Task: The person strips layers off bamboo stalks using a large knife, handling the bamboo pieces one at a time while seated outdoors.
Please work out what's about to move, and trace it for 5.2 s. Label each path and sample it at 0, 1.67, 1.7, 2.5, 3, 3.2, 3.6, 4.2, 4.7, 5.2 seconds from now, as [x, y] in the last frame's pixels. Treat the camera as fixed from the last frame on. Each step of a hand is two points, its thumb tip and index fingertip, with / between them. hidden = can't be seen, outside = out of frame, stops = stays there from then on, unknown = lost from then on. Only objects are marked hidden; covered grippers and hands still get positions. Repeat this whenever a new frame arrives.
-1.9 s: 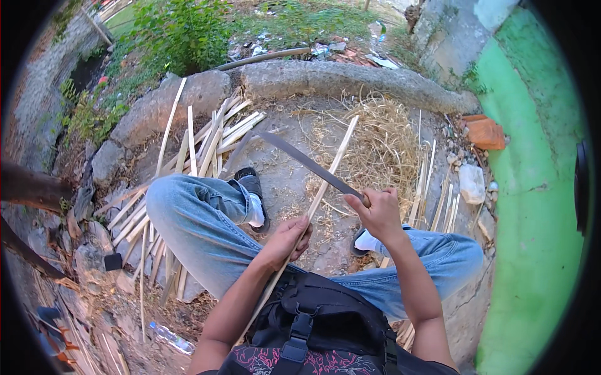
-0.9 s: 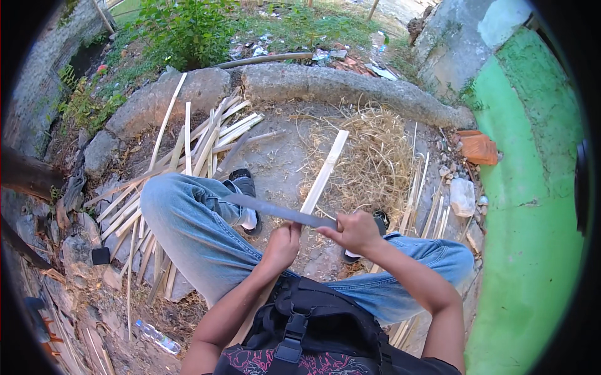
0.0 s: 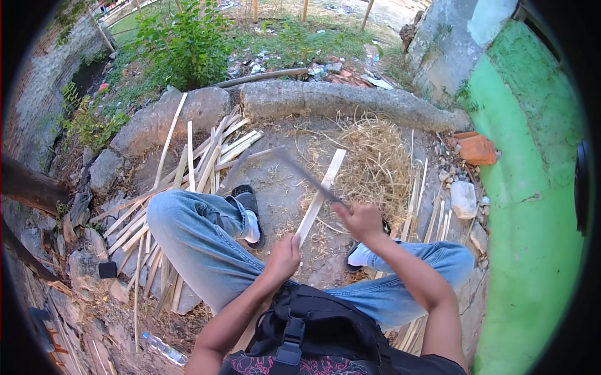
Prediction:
large long-bladed knife: [317, 185] [344, 174] [331, 175] [339, 188] [290, 232] [385, 179] [361, 183] [291, 227] [377, 180] [278, 233]
left hand: [298, 234]/[295, 243] [298, 236]/[295, 244] [296, 235]/[295, 244] [318, 252]/[301, 252] [303, 254]/[297, 251] [304, 256]/[298, 255] [303, 245]/[299, 241] [304, 251]/[298, 253] [297, 244]/[297, 252] [286, 235]/[291, 253]
right hand: [337, 205]/[356, 216] [351, 192]/[367, 205] [344, 198]/[362, 210] [356, 207]/[363, 211] [338, 237]/[342, 235] [389, 200]/[391, 202] [373, 196]/[377, 203] [338, 239]/[342, 236] [375, 200]/[378, 202] [321, 251]/[328, 248]

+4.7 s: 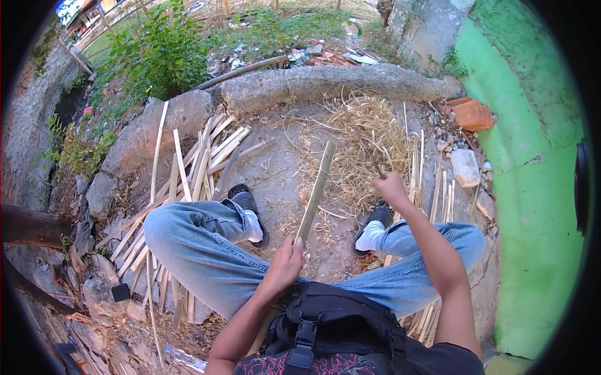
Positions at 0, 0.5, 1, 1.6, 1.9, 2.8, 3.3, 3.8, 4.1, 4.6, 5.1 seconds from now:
large long-bladed knife: [375, 161] [279, 230] [389, 149] [369, 164] [375, 139] [380, 145] [277, 234] [349, 174] [270, 232] [319, 173] [320, 174]
left hand: [300, 239]/[301, 247] [288, 231]/[296, 249] [290, 231]/[294, 252] [302, 239]/[302, 252] [307, 243]/[302, 255] [312, 260]/[297, 258] [314, 267]/[298, 257] [315, 265]/[297, 256] [314, 265]/[296, 256] [309, 254]/[298, 255] [306, 246]/[297, 255]
right hand: [375, 182]/[378, 184] [326, 242]/[333, 239] [384, 176]/[383, 183] [375, 185]/[377, 185] [373, 174]/[373, 180] [380, 178]/[380, 183] [326, 236]/[330, 231] [363, 186]/[367, 188] [323, 238]/[327, 236] [343, 203]/[346, 202] [343, 204]/[348, 203]

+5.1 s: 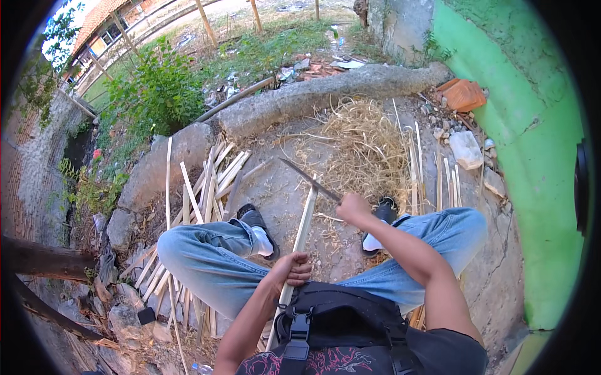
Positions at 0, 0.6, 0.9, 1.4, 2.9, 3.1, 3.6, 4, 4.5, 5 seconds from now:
large long-bladed knife: [314, 183] [368, 160] [321, 170] [282, 238] [331, 176] [312, 185] [364, 164] [282, 230] [306, 193] [300, 194]
left hand: [307, 251]/[298, 260] [304, 251]/[302, 261] [300, 245]/[308, 253] [296, 240]/[300, 254] [302, 245]/[303, 258] [300, 242]/[301, 255] [296, 242]/[300, 252] [299, 241]/[303, 250] [299, 245]/[300, 253] [300, 246]/[300, 255]
right hand: [340, 207]/[345, 206] [367, 179]/[369, 184] [342, 189]/[348, 191] [328, 246]/[333, 242] [355, 198]/[360, 197] [342, 207]/[347, 207] [365, 184]/[369, 187] [325, 237]/[332, 234] [335, 217]/[340, 215] [332, 215]/[336, 215]

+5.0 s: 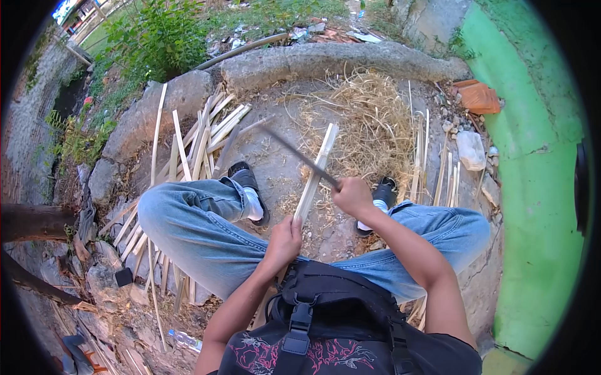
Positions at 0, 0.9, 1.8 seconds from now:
large long-bladed knife: [304, 159] [334, 123] [287, 184]
long flat bamboo strip: [298, 220] [302, 220] [297, 206]
left hand: [298, 217]/[297, 227] [301, 214]/[305, 226] [294, 200]/[297, 210]
right hand: [336, 188]/[340, 189] [339, 162]/[346, 174] [329, 204]/[336, 203]

